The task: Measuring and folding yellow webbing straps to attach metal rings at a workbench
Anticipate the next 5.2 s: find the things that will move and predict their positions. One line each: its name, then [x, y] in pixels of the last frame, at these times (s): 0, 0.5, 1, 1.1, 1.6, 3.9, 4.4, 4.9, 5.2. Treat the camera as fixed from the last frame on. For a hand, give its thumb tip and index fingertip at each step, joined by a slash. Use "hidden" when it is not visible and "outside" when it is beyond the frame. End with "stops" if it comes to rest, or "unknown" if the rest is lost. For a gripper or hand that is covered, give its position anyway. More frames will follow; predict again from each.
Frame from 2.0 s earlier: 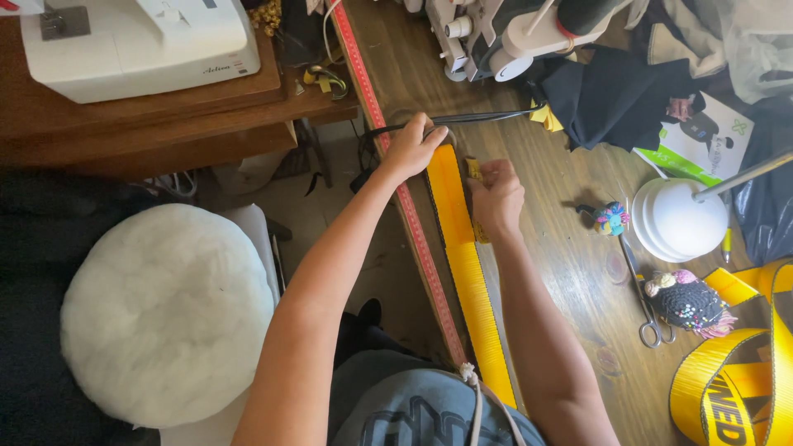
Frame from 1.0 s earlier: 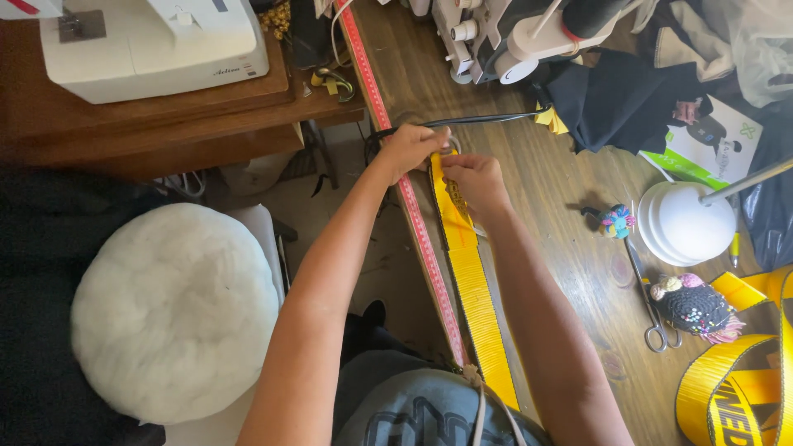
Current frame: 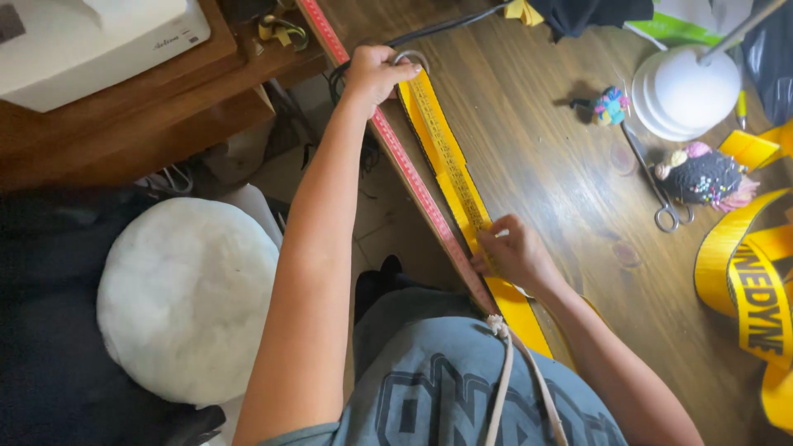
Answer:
yellow webbing strap with metal ring: [483, 254] [481, 270] [487, 277] [502, 304] [505, 326] [595, 296] [611, 334] [571, 331] [575, 340]
yellow measuring tape: [471, 213] [512, 304] [510, 304] [511, 308] [525, 319] [674, 329] [613, 322] [591, 330] [611, 359]
left hand: [419, 71]/[408, 71] [421, 66]/[404, 68] [460, 103]/[475, 76] [523, 251]/[544, 235] [507, 314]/[523, 301] [536, 115]/[531, 95] unknown
right hand: [480, 234]/[487, 237] [526, 324]/[540, 328] [521, 323]/[537, 320] [519, 323]/[536, 317] [526, 327]/[538, 322] unknown

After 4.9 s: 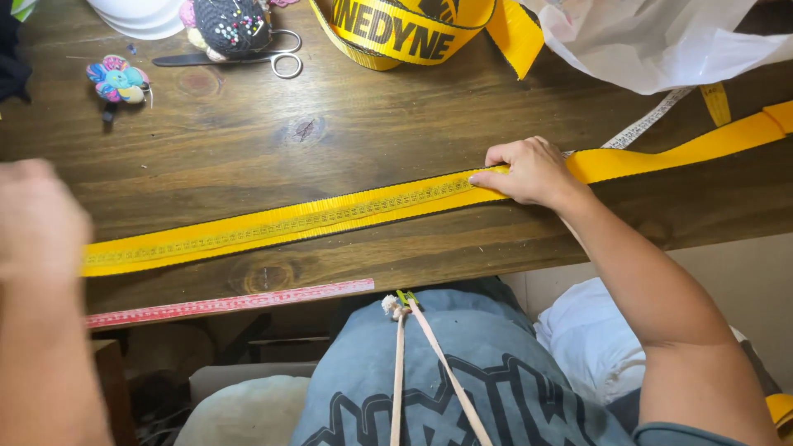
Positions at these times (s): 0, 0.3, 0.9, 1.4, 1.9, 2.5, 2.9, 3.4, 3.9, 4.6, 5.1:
yellow webbing strap with metal ring: [372, 211] [386, 207] [396, 210] [407, 210] [365, 212] [356, 214] stops
yellow measuring tape: [359, 208] [392, 204] [420, 202] [425, 203] [415, 205] [426, 205] [396, 211] [456, 204] [433, 198] [518, 185] [460, 200]
left hand: [61, 209]/[25, 173] [511, 242]/[477, 165] [520, 235]/[487, 164] [518, 237]/[489, 164] [493, 245]/[467, 172] [492, 247]/[468, 175] [492, 248]/[462, 176] [496, 245]/[472, 174] [486, 243]/[472, 170] [479, 244]/[465, 170] [483, 209]/[475, 173]
right hand: [474, 177]/[491, 177] [477, 177]/[482, 168] [711, 117]/[731, 95] outside outside outside [631, 143]/[630, 138] outside/[789, 146] outside outside outside

